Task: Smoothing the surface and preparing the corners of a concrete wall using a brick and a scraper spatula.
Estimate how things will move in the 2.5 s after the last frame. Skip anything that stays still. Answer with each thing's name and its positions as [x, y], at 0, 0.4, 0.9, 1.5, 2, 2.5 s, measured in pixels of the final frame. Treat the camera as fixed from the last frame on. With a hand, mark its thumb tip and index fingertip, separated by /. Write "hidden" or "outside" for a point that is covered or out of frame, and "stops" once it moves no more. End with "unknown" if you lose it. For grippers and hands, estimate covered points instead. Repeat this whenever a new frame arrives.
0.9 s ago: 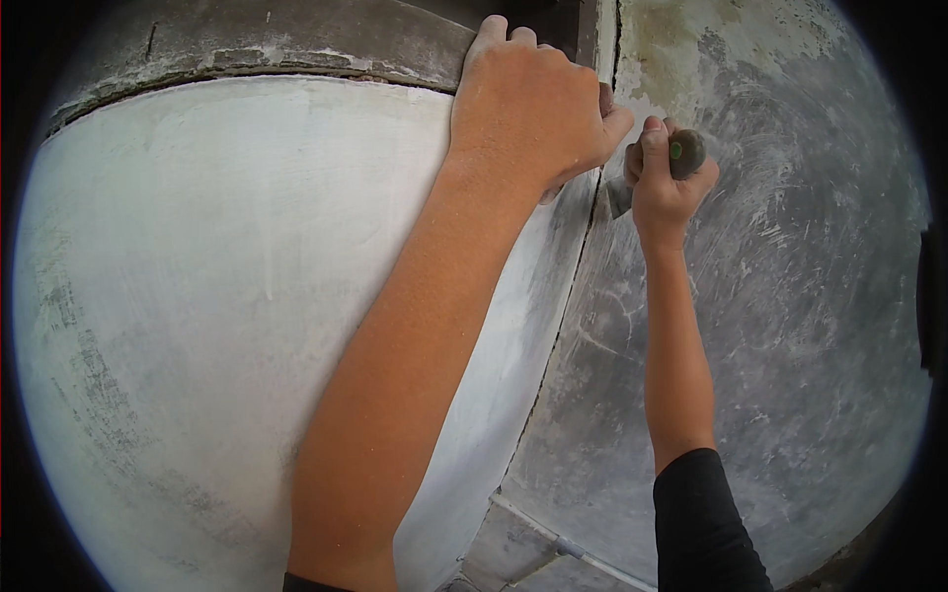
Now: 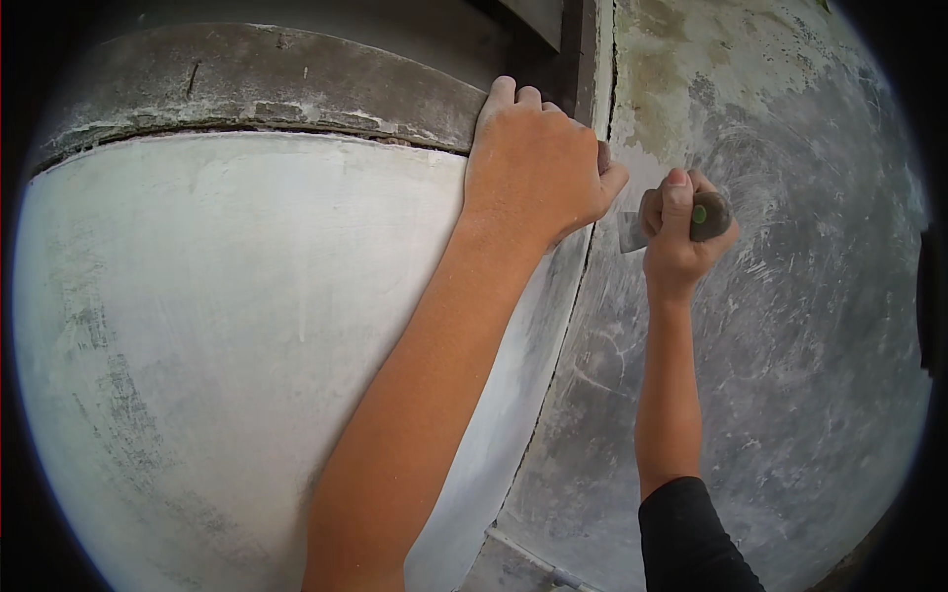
scraper spatula with dark handle: [670, 223] [669, 237] [651, 236] [658, 242] [571, 568] outside
small reddish-brown brick: [594, 181] [603, 177] [607, 172] [606, 175] [552, 194] [512, 198]
left hand: [599, 155]/[553, 157] [608, 161]/[555, 162] [609, 157]/[554, 161] [609, 161]/[558, 162] [576, 159]/[546, 144] [553, 150]/[532, 124]
right hand: [666, 167]/[668, 218] [651, 179]/[655, 226] [675, 188]/[665, 239] [653, 191]/[652, 237] [565, 567]/[572, 570] outside

